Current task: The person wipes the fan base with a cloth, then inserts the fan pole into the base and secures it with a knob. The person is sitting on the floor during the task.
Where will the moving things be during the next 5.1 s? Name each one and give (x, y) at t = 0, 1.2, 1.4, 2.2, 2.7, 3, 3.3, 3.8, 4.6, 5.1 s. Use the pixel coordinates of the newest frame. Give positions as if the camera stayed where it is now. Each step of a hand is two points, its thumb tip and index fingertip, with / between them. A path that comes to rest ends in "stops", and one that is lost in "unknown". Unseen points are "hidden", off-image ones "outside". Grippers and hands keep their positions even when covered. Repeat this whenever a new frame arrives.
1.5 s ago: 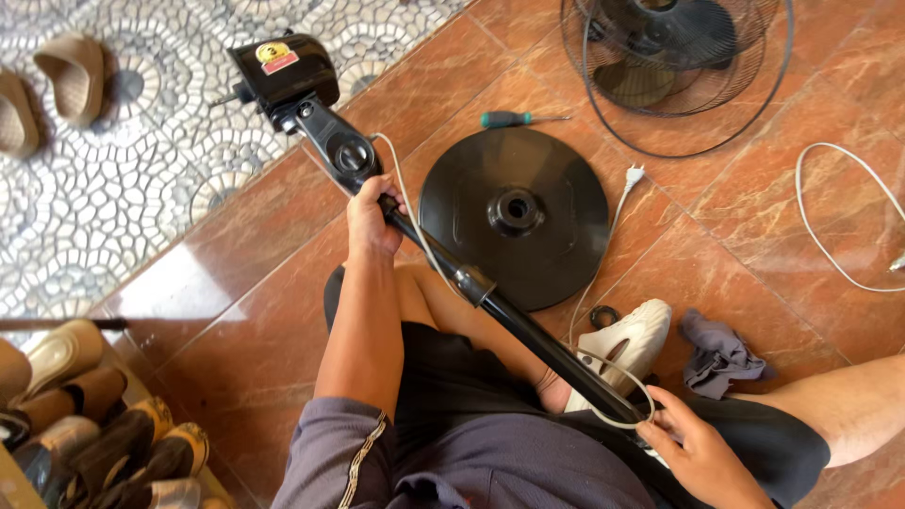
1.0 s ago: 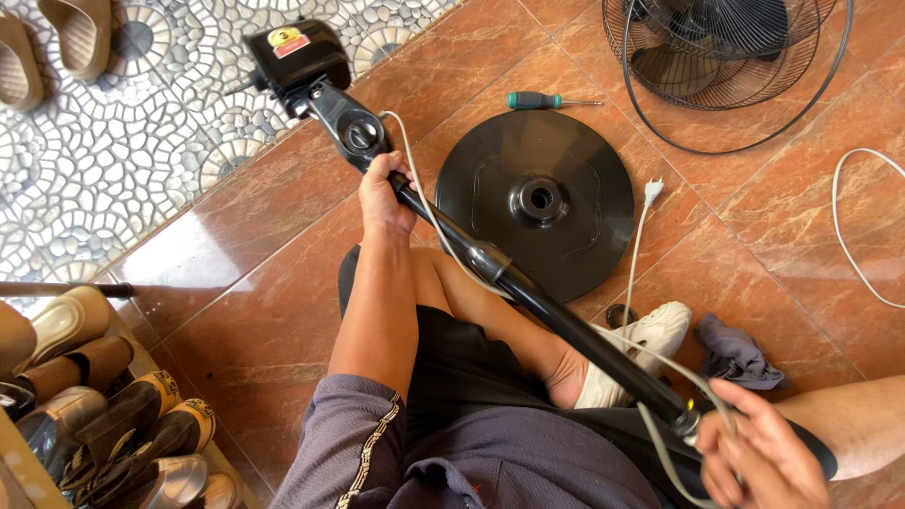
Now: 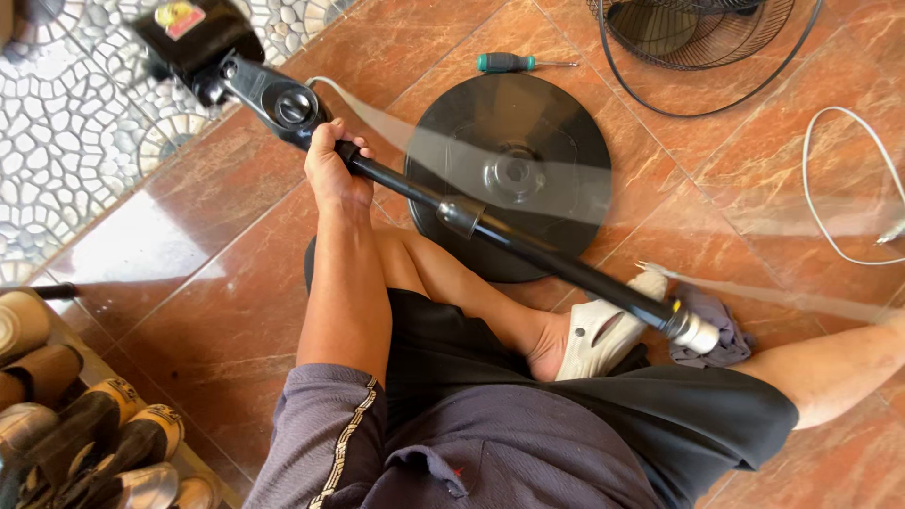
black fan pole with motor head: (445, 209) (433, 231) (434, 230) (437, 238) (445, 238) (450, 230) (456, 226) (464, 225) (468, 227) (481, 227)
white fan power cord: (707, 223) (655, 121) stops
left hand: (334, 125)/(338, 127) (363, 124)/(364, 128) (367, 129)/(362, 132) (373, 125)/(379, 126) (372, 126)/(374, 135) (382, 119)/(384, 124) (397, 113)/(398, 118) (459, 190)/(486, 201) (468, 201)/(476, 204) (504, 205)/(493, 211)
right hand: (701, 388)/(703, 374) (441, 260)/(462, 230) (444, 268)/(457, 232) (439, 279)/(446, 267) (463, 293)/(486, 235) (489, 313)/(504, 276) (491, 307)/(500, 292) (500, 298)/(503, 286) (503, 306)/(511, 294) (514, 309)/(519, 294)

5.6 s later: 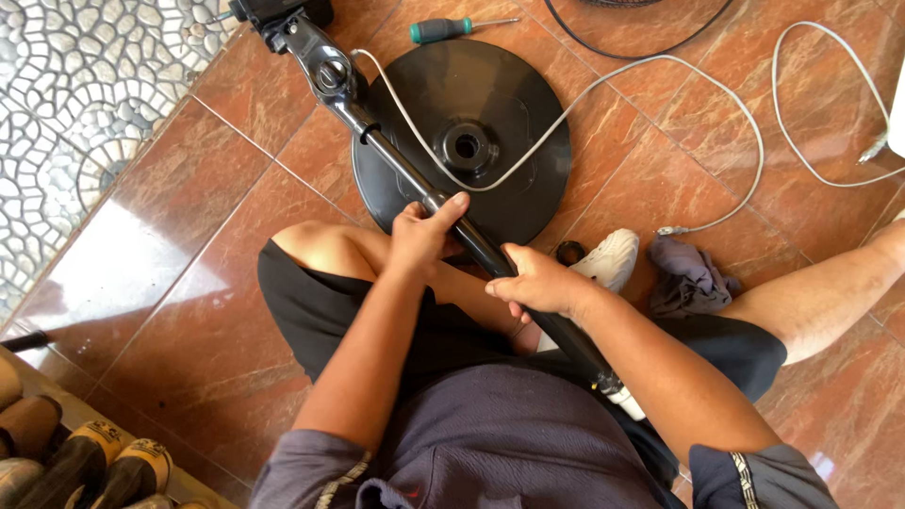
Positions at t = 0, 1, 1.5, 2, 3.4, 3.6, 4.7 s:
left hand: (461, 198)/(453, 201) (395, 187)/(454, 201) (449, 212)/(459, 212) (456, 204)/(451, 210) (451, 197)/(462, 200) (451, 196)/(453, 204) (419, 142)/(413, 156)

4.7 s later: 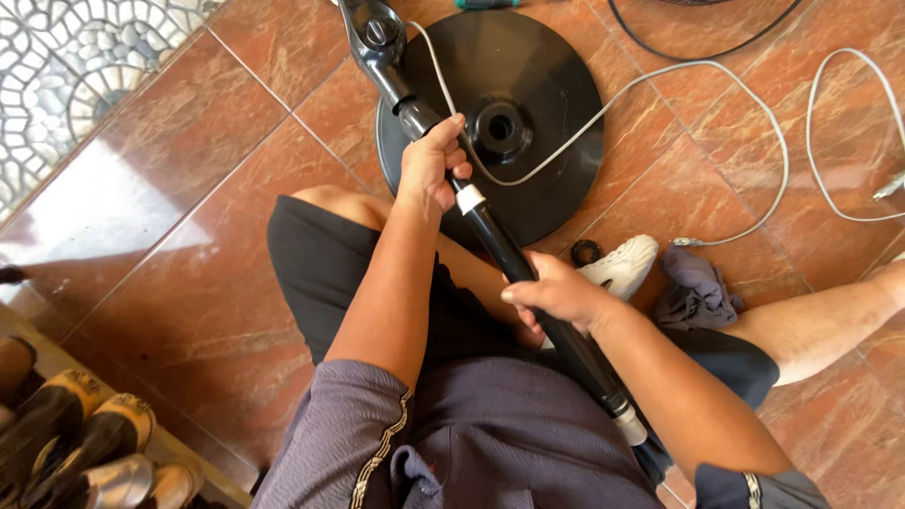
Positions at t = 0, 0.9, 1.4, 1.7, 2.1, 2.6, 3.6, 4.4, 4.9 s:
black fan pole with motor head: (468, 197) (502, 256) (505, 259) (505, 258) (503, 258) (488, 234) (465, 202) (465, 197) (468, 161)
left hand: (456, 119)/(447, 132) (451, 125)/(440, 136) (451, 125)/(440, 137) (449, 123)/(441, 133) (445, 120)/(439, 130) (448, 120)/(441, 133) (371, 88)/(422, 108) (385, 79)/(415, 95) (404, 56)/(432, 90)
right hand: (503, 297)/(501, 281) (548, 360)/(566, 341) (545, 365)/(558, 340) (553, 374)/(553, 355) (560, 364)/(549, 353) (538, 333)/(529, 325) (531, 342)/(557, 318) (527, 340)/(548, 324) (532, 296)/(541, 296)

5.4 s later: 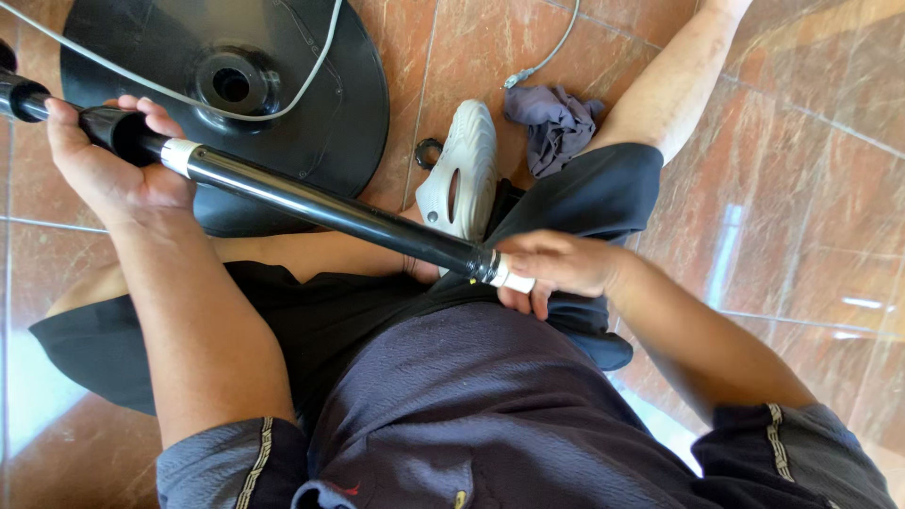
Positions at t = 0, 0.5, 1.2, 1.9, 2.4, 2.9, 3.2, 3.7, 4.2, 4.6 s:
black fan pole with motor head: (198, 163) (176, 141) (120, 134) (176, 152) (177, 155) (173, 156) (171, 159) (135, 134) (153, 126) (156, 128)
left hand: (40, 107)/(103, 104) (273, 140)/(289, 168) (246, 130)/(265, 154) (319, 175)/(320, 182) (318, 174)/(317, 185) (310, 171)/(309, 184) (311, 172)/(315, 185) (294, 158)/(315, 164) (18, 107)/(70, 109) (28, 76)/(59, 75)
right hand: (505, 258)/(487, 274) (469, 254)/(464, 281) (413, 255)/(432, 224) (413, 273)/(424, 245) (418, 272)/(431, 246) (408, 269)/(414, 238) (400, 277)/(405, 241) (388, 255)/(395, 222) (383, 254)/(391, 222) (391, 257)/(410, 228)

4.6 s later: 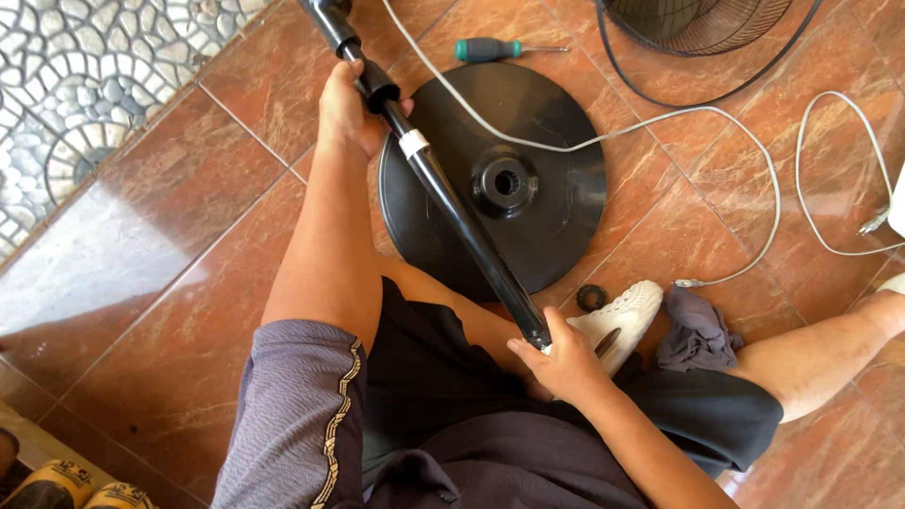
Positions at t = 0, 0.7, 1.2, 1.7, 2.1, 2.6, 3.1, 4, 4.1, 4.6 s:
black fan pole with motor head: (414, 144) (407, 146) (401, 147) (396, 146) (425, 140) (438, 148) stops
left hand: (354, 59)/(367, 68) (355, 55)/(375, 73) (351, 49)/(362, 73) (348, 45)/(364, 68) (400, 73)/(417, 100) (413, 112)/(427, 123) (414, 117)/(415, 129) (432, 123)/(418, 132) (432, 123)/(423, 128) (424, 121)/(418, 123)
right hand: (513, 343)/(541, 329) (520, 355)/(543, 327) (510, 365)/(520, 333) (514, 380)/(519, 353) (531, 352)/(538, 342) (533, 346)/(544, 341) (535, 344)/(547, 341) (534, 341)/(544, 334) stops

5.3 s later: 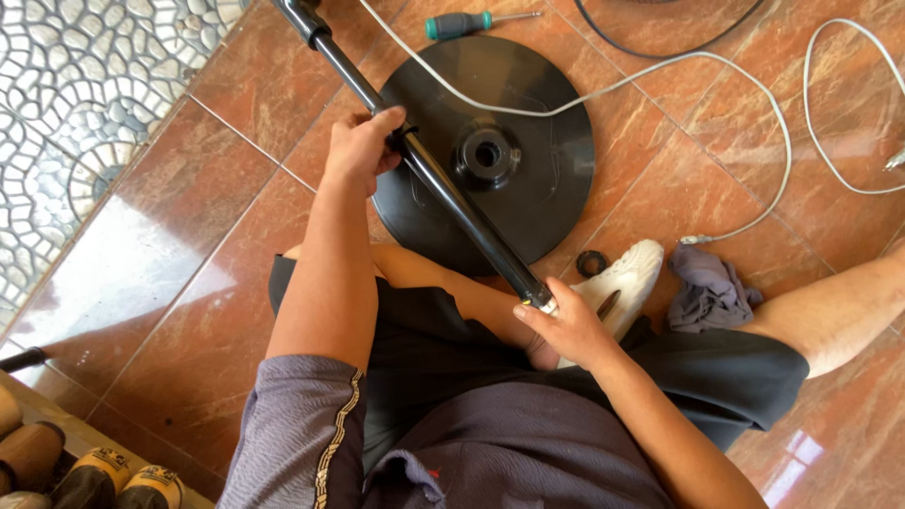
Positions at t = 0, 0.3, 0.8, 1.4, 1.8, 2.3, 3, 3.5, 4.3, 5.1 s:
left hand: (394, 104)/(384, 112) (397, 101)/(382, 118) (405, 102)/(401, 115) (391, 98)/(394, 109) (395, 104)/(398, 102) (397, 86)/(388, 103) (405, 94)/(396, 107) (390, 101)/(396, 105) (365, 76)/(382, 99) (407, 106)/(404, 110)
right hand: (516, 310)/(530, 306) (516, 311)/(528, 306) (512, 314)/(526, 307) (511, 321)/(519, 309) (516, 330)/(517, 313) (510, 326)/(520, 312) (510, 326)/(517, 312) (511, 328)/(518, 317) (516, 333)/(528, 322) (515, 326)/(531, 307)

